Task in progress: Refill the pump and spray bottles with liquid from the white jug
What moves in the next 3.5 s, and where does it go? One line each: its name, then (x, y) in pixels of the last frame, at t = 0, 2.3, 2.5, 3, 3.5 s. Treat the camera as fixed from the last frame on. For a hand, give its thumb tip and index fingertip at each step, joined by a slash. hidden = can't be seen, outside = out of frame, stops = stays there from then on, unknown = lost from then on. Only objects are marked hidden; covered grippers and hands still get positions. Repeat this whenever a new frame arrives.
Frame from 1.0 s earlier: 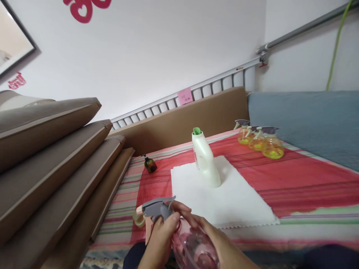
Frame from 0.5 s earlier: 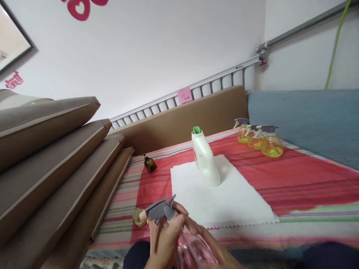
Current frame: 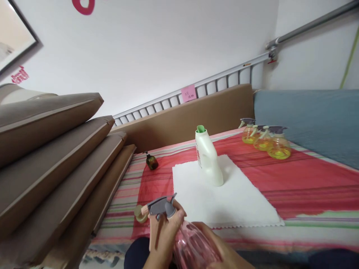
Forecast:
pink spray bottle: (191, 245) (196, 223) (199, 228) stops
left hand: (185, 209)/(182, 212) (166, 192)/(179, 202) (169, 192)/(181, 203) (177, 192)/(183, 205) (170, 188)/(178, 203)
right hand: outside/(186, 228) (221, 228)/(198, 204) (222, 233)/(195, 214) (221, 224)/(191, 218) (218, 217)/(189, 217)

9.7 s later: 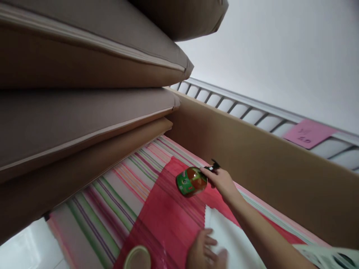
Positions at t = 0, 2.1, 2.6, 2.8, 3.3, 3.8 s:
dark green pump bottle: (191, 182) hidden hidden hidden outside outside
black pump head: (214, 167) hidden hidden hidden outside outside

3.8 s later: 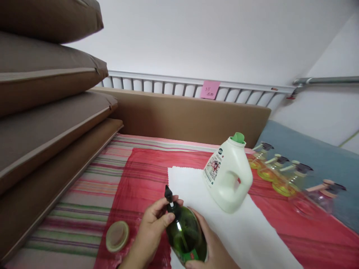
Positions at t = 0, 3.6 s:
right hand: (192, 260)/(186, 208) (234, 175)/(232, 179)

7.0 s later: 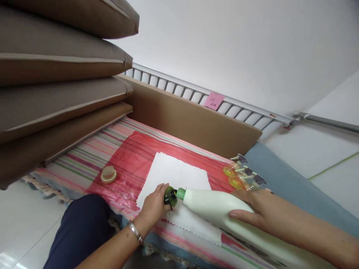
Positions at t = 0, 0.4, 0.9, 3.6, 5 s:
white jug with green spout: (238, 219) (240, 218) (241, 217) (241, 212) (239, 205)
right hand: (231, 211)/(234, 211) (229, 210)/(233, 211) (229, 210)/(233, 210) (225, 202)/(233, 201) (221, 200)/(228, 197)

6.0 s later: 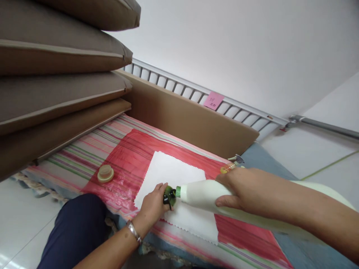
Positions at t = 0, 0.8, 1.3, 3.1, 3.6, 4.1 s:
white jug with green spout: (238, 202) (231, 196) (224, 190) (232, 172) (213, 164) (211, 167)
right hand: (221, 200)/(229, 197) (216, 197)/(222, 194) (210, 194)/(218, 191) (227, 172)/(230, 175) (209, 173)/(209, 172) (214, 220)/(213, 224)

